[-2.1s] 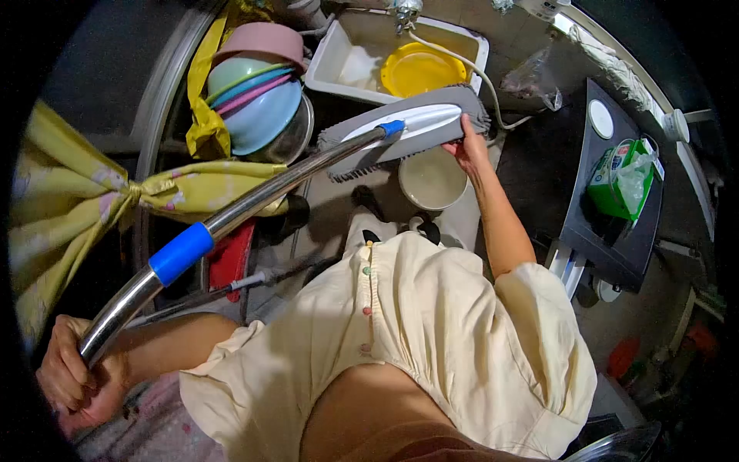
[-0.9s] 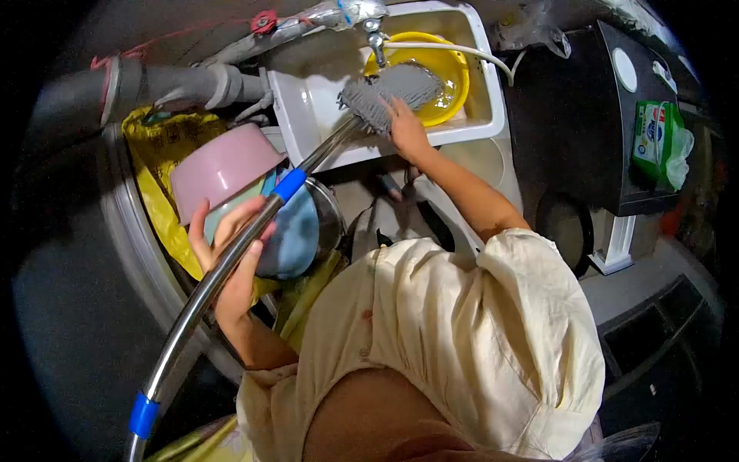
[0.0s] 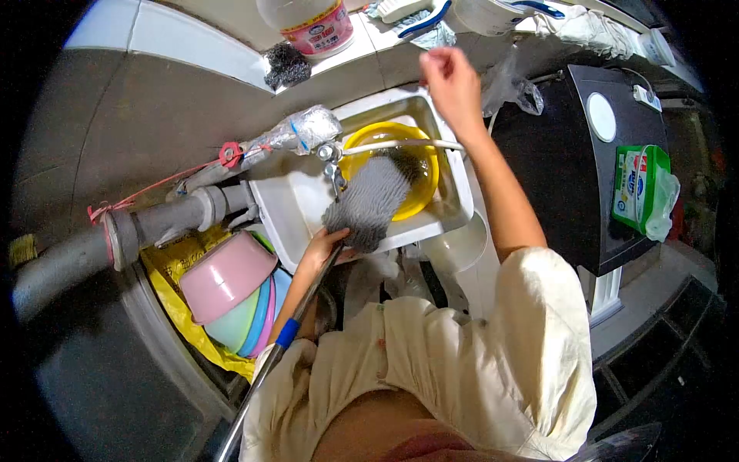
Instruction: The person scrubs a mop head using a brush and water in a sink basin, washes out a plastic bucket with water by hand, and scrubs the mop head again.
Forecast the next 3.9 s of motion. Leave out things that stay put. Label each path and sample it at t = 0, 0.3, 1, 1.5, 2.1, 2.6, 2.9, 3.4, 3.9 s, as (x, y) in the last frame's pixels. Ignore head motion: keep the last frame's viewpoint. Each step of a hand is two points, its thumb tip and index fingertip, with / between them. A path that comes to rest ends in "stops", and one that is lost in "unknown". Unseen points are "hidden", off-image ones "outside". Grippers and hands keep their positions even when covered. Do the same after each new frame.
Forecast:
gray flat mop with metal handle: (369, 201) (366, 200) (362, 200) (355, 205) (344, 205) (339, 210) stops
wide white scrub brush with blue grip: (413, 12) (413, 7) (416, 19) (410, 171) (393, 165) (369, 164) (361, 163) (388, 165) (384, 149)
left hand: (347, 226)/(350, 224) (341, 229)/(343, 222) (336, 227)/(340, 219) (332, 231)/(335, 226) (318, 238)/(318, 230) stops
right hand: (425, 61)/(431, 57) (419, 13)/(451, 19) (432, 37)/(428, 30) (408, 170)/(399, 165) (393, 166)/(401, 163) (365, 171)/(376, 165) (357, 170)/(369, 163) (400, 165)/(397, 156) (382, 151)/(398, 150)

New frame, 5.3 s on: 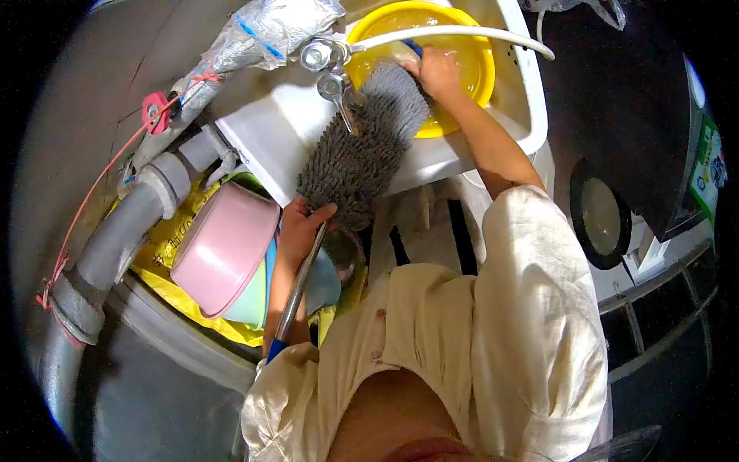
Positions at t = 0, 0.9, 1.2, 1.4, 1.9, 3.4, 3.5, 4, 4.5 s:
gray flat mop with metal handle: (361, 147) (362, 149) (355, 166) (354, 157) (359, 164) (362, 168) (365, 172) (365, 169) (366, 166)
wide white scrub brush with blue grip: (413, 52) (422, 52) (354, 144) (391, 82) (345, 128) (421, 96) (437, 80) hidden hidden
left hand: (331, 206)/(326, 190) (332, 206)/(329, 191) (333, 207)/(329, 192) (333, 206)/(329, 192) (334, 205)/(331, 193) (336, 217)/(332, 198) (337, 219)/(334, 199) (342, 221)/(340, 200) (344, 216)/(343, 195)
right hand: (403, 63)/(426, 55) (408, 63)/(431, 60) (362, 157)/(375, 134) (388, 95)/(407, 89) (345, 148)/(361, 125) (423, 100)/(450, 87) (434, 97)/(466, 78) unknown

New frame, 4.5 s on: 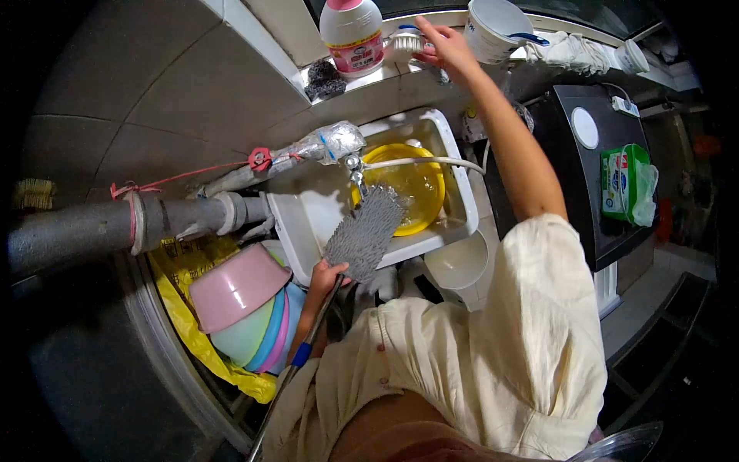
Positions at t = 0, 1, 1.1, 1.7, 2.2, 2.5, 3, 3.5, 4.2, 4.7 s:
blue long-handled brush: (528, 38) (528, 38) (528, 38) (528, 38) (530, 23) (521, 39) (524, 36) (551, 51) (411, 197) (412, 179)
right hand: (418, 27)/(422, 32) (444, 31)/(435, 35) (433, 35)/(436, 34) (483, 55)/(500, 57) (547, 20)/(542, 20) (524, 38)/(530, 39) (512, 39)/(522, 37) (562, 68)/(565, 59) (409, 211)/(410, 215) (409, 189)/(418, 185)

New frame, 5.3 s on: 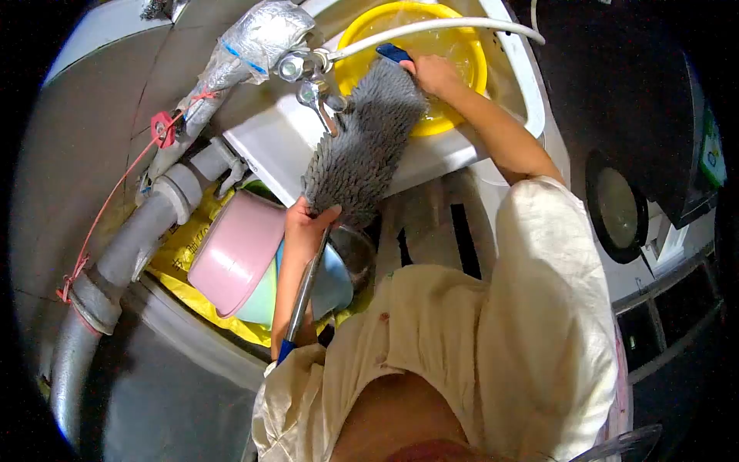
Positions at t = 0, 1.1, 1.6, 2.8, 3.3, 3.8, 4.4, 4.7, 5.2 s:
gray flat mop with metal handle: (364, 143) (351, 138) (355, 131) (351, 134) (349, 139) (351, 139) (352, 131) (366, 132) (385, 142)
blue long-handled brush: (397, 55) (368, 92) (430, 55) (393, 75) (359, 113) (403, 56) (413, 47) (416, 36) (413, 124)
left hand: (336, 209)/(332, 191) (320, 197)/(319, 181) (317, 193)/(318, 185) (313, 189)/(312, 179) (321, 192)/(320, 180) (322, 210)/(318, 192) (310, 211)/(311, 186) (312, 215)/(337, 179) (319, 199)/(340, 157)
right hand: (398, 64)/(408, 51) (376, 109)/(375, 85) (424, 65)/(435, 61) (397, 89)/(398, 75) (371, 110)/(369, 89) (402, 64)/(408, 57) (414, 53)/(423, 47) (420, 43)/(429, 39) (427, 132)/(425, 122)

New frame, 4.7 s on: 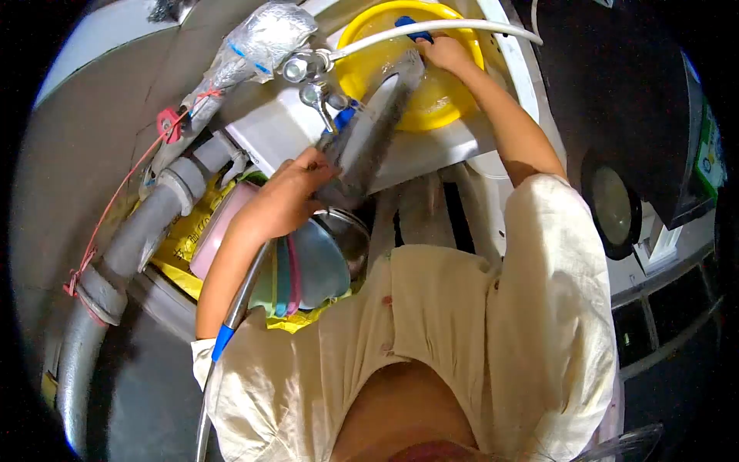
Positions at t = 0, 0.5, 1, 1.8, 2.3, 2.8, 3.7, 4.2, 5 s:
gray flat mop with metal handle: (365, 129) (383, 138) (377, 145) (365, 153) (412, 136) (382, 132) (370, 157) (362, 146) (358, 147)
blue long-handled brush: (416, 32) (410, 119) (368, 108) (468, 92) (543, 127) (468, 179) (375, 230) (351, 204) (398, 103)
left hand: (313, 207)/(337, 174) (320, 192)/(340, 152) (326, 193)/(336, 155) (307, 251)/(310, 212) (330, 249)/(328, 207) (307, 217)/(325, 211) (327, 215)/(316, 191) (301, 207)/(315, 215) (314, 189)/(318, 186)
right hand: (419, 40)/(428, 36) (423, 128)/(421, 117) (383, 102)/(386, 94) (439, 92)/(443, 101) (478, 129)/(485, 120) (439, 165)/(448, 151) (403, 213)/(398, 204) (366, 212)/(364, 193) (411, 123)/(416, 113)

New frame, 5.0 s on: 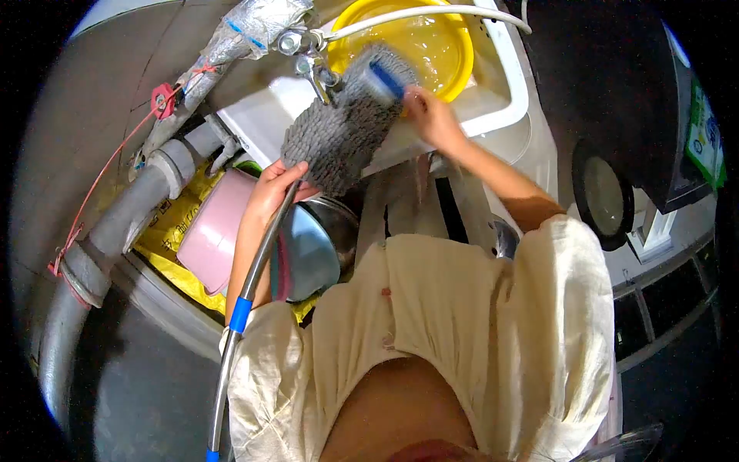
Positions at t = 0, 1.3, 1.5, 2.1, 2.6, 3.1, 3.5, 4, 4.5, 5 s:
gray flat mop with metal handle: (349, 125) (345, 109) (344, 109) (343, 115) (343, 114) (341, 105) (338, 101) (337, 101) (337, 122) (346, 119)
blue long-handled brush: (389, 84) (394, 36) (398, 47) (360, 89) (413, 42) (407, 49) (410, 53) (408, 53) (354, 95) (374, 67)
left hand: (304, 166)/(308, 164) (305, 170)/(307, 157) (303, 170)/(304, 163) (301, 165)/(302, 156) (294, 167)/(291, 167) (289, 152)/(286, 159) (273, 151)/(282, 152) (275, 148)/(284, 147) (298, 172)/(299, 165) (321, 175)/(316, 161)
right hand: (401, 103)/(407, 95) (396, 40)/(409, 39) (400, 54)/(410, 50) (367, 103)/(376, 89) (411, 50)/(422, 51) (407, 54)/(420, 60) (414, 65)/(424, 65) (411, 65)/(417, 66) (360, 103)/(367, 91) (390, 66)/(388, 69)

